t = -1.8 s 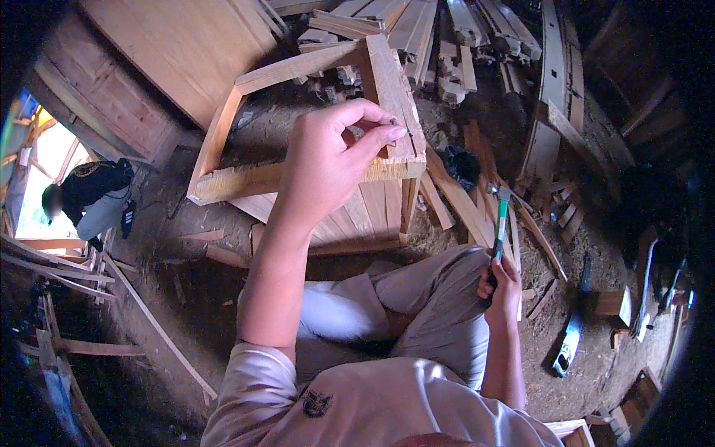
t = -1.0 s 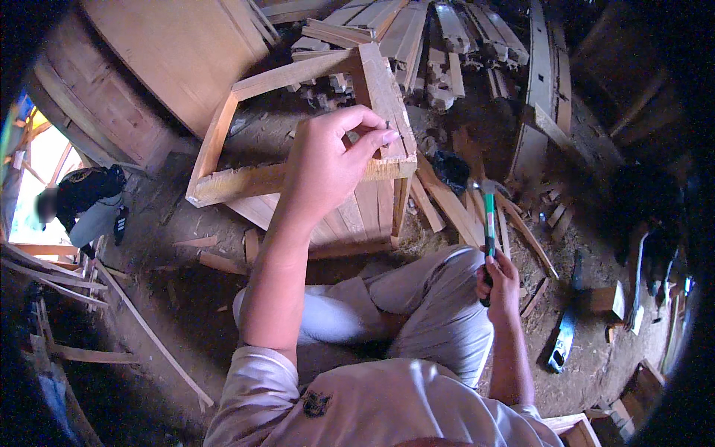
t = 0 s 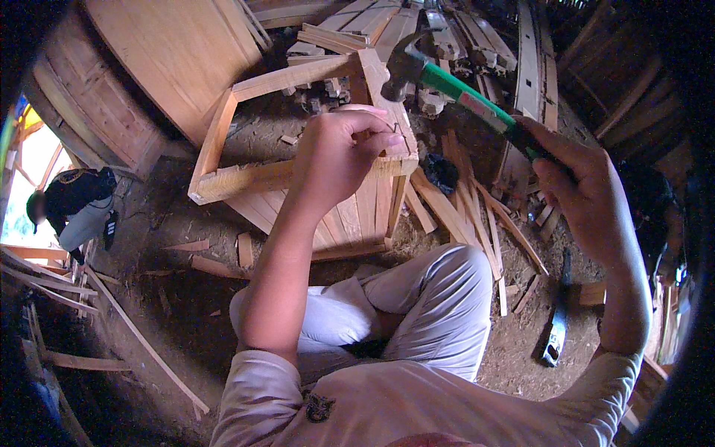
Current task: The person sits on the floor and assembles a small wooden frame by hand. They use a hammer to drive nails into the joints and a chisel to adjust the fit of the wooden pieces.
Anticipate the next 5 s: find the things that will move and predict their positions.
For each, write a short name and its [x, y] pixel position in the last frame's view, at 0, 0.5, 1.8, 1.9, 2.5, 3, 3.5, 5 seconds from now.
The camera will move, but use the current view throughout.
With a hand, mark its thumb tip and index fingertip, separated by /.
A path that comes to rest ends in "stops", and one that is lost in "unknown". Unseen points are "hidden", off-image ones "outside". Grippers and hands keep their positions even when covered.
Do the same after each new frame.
green-handled claw hammer: [475, 103] [476, 99] [491, 74] [477, 122] [474, 119] [505, 66] [486, 92] [497, 60]
left hand: [395, 137]/[387, 134] [396, 140]/[387, 138] [394, 140]/[383, 139] [399, 139]/[392, 140] [396, 137]/[391, 140] [394, 141]/[385, 138] [398, 141]/[387, 139] [408, 99]/[399, 93]
right hand: [539, 166]/[520, 124] [542, 156]/[527, 114] [550, 160]/[540, 117] [550, 163]/[539, 118] [547, 168]/[533, 127] [557, 152]/[546, 112] [552, 162]/[541, 122] [558, 147]/[544, 107]

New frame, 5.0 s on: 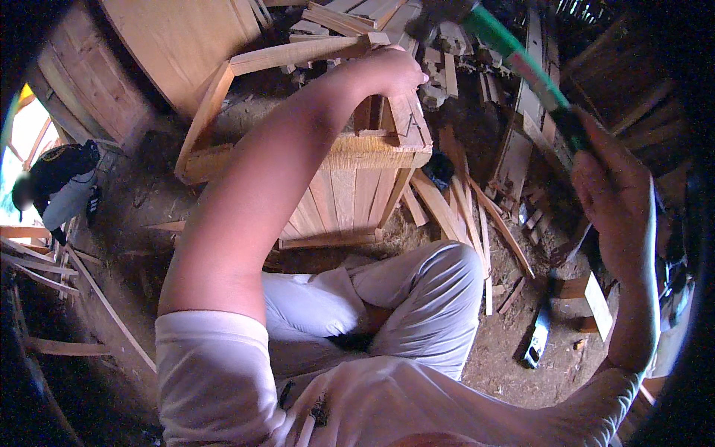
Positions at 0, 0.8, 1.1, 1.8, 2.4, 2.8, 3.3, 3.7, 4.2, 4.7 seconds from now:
green-handled claw hammer: [525, 65] [528, 51] [529, 59] [541, 45] [561, 51] [506, 114] [547, 39] [576, 37] [501, 124] [555, 50]
left hand: [415, 90]/[406, 82] [412, 94]/[411, 79] [420, 86]/[412, 81] [414, 84]/[417, 79] [418, 86]/[416, 80] [426, 85]/[416, 82] [421, 85]/[412, 79] [431, 85]/[415, 84] [428, 89]/[420, 86] [421, 86]/[416, 79]
right hand: [575, 161]/[564, 119] [586, 138]/[583, 100] [590, 137]/[585, 99] [580, 143]/[576, 100] [590, 143]/[588, 105] [580, 160]/[571, 119] [596, 134]/[592, 93] [614, 135]/[611, 98] [568, 167]/[567, 110] [590, 144]/[584, 110]

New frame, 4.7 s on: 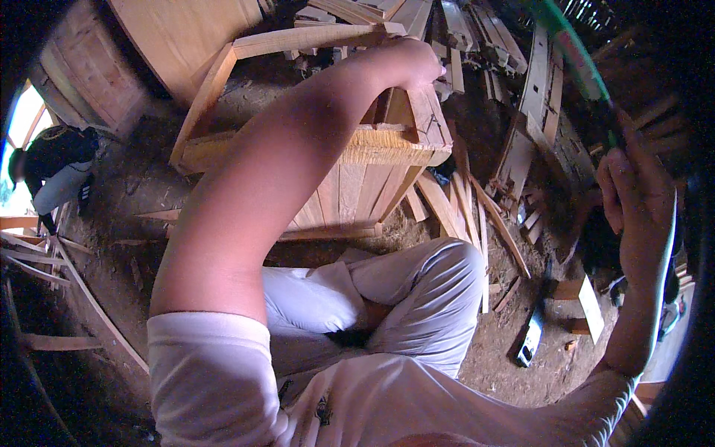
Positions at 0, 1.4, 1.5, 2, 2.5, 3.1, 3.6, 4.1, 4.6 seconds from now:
green-handled claw hammer: [581, 61] [517, 128] [551, 76] [537, 106] [565, 76] [535, 118] [583, 84] [536, 113] [546, 130]
wooden frame with slatted panels: [346, 145] [358, 147] [357, 146] [356, 145] [357, 145] [363, 151] [358, 149] [359, 149] [363, 152]
left hand: [432, 79]/[426, 72] [437, 89]/[434, 82] [436, 83]/[430, 75] [441, 75]/[428, 73] [440, 77]/[427, 71] [444, 90]/[437, 83] [432, 91]/[428, 78] [437, 85]/[432, 75] [448, 72]/[438, 71]
right hand: [607, 159]/[602, 124] [588, 178]/[583, 134] [603, 159]/[596, 122] [590, 173]/[584, 133] [607, 163]/[600, 125] [591, 177]/[590, 136] [591, 184]/[587, 150] [586, 184]/[585, 147] [583, 186]/[590, 148]

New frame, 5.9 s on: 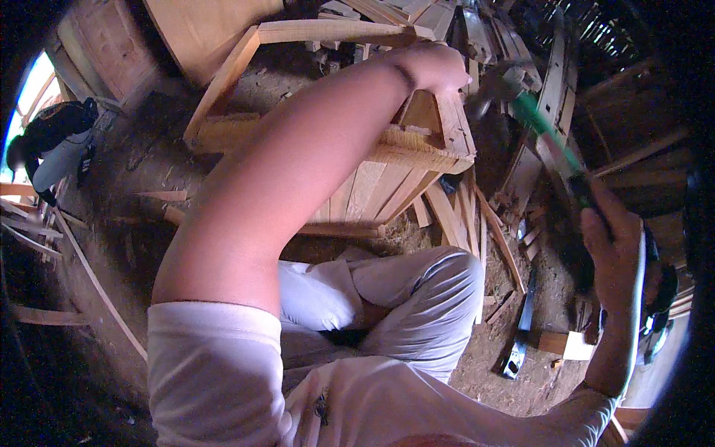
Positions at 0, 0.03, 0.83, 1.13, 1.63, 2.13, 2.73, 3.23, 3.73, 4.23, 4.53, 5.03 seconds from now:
green-handled claw hammer: [547, 136] [566, 125] [539, 141] [494, 139] [441, 177] [439, 179] [432, 182] [429, 182] [430, 184] [435, 181] [442, 182] [448, 193]
wooden frame with slatted panels: [369, 149] [364, 148] [354, 142] [337, 136] [334, 138] [332, 137] [329, 136] [341, 134] [337, 138] [329, 144] [355, 136] [316, 137]
left hand: [456, 86]/[449, 80] [454, 85]/[447, 79] [450, 80]/[441, 78] [446, 69]/[443, 62] [417, 61]/[409, 26] [391, 22]/[387, 6] [392, 32]/[393, 20] [427, 50]/[405, 17] [421, 49]/[405, 23] [419, 40]/[399, 18] outside [241, 99]/[241, 96]
right hand: [587, 210]/[589, 177] [593, 205]/[595, 173] [570, 218]/[575, 184] [492, 170]/[483, 166] [440, 186]/[435, 186] [439, 188]/[433, 187] [434, 189]/[431, 190] [431, 189]/[427, 189] [433, 189]/[428, 189] [434, 186]/[429, 189] [438, 189]/[433, 194] [442, 193]/[438, 198]

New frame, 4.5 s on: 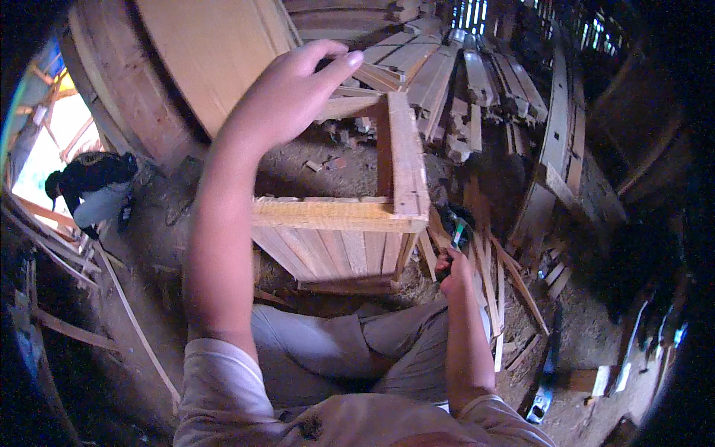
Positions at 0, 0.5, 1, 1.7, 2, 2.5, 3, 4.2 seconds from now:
green-handled claw hammer: [457, 237] [456, 247] [479, 246] [514, 245] [515, 371] [502, 391] stops
wooden frame with slatted panels: [333, 210] [305, 213] [322, 211] [337, 210] [332, 203] [325, 206] [323, 213] [297, 232]
left hand: [353, 61]/[344, 57] [246, 185]/[247, 180] [248, 187]/[249, 191] [159, 202]/[184, 179] [183, 180]/[228, 177] [234, 128]/[256, 141] [237, 108]/[247, 118] [318, 171]/[309, 173]
right hand: [449, 244]/[445, 250] [456, 248]/[452, 253] [453, 255]/[452, 256] [499, 261]/[501, 264] [499, 387]/[501, 393] [514, 410]/[523, 409] [511, 436]/[524, 428] [517, 418]/[533, 413]

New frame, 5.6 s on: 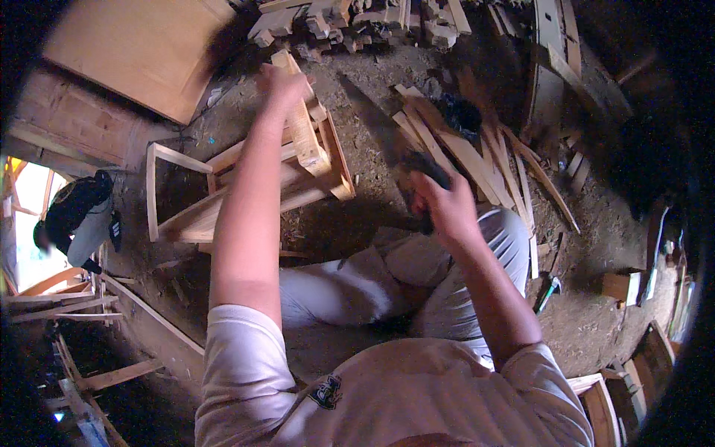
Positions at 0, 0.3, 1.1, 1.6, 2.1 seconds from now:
hand saw with black handle: [388, 140] [346, 110] [341, 134] [338, 132] [336, 131]
left hand: [299, 75]/[268, 69] [288, 58]/[266, 47] [289, 58]/[279, 55] stops
right hand: [414, 178]/[414, 175] [354, 141]/[359, 145] [356, 170]/[360, 168] [347, 165]/[355, 163] [341, 163]/[350, 161]

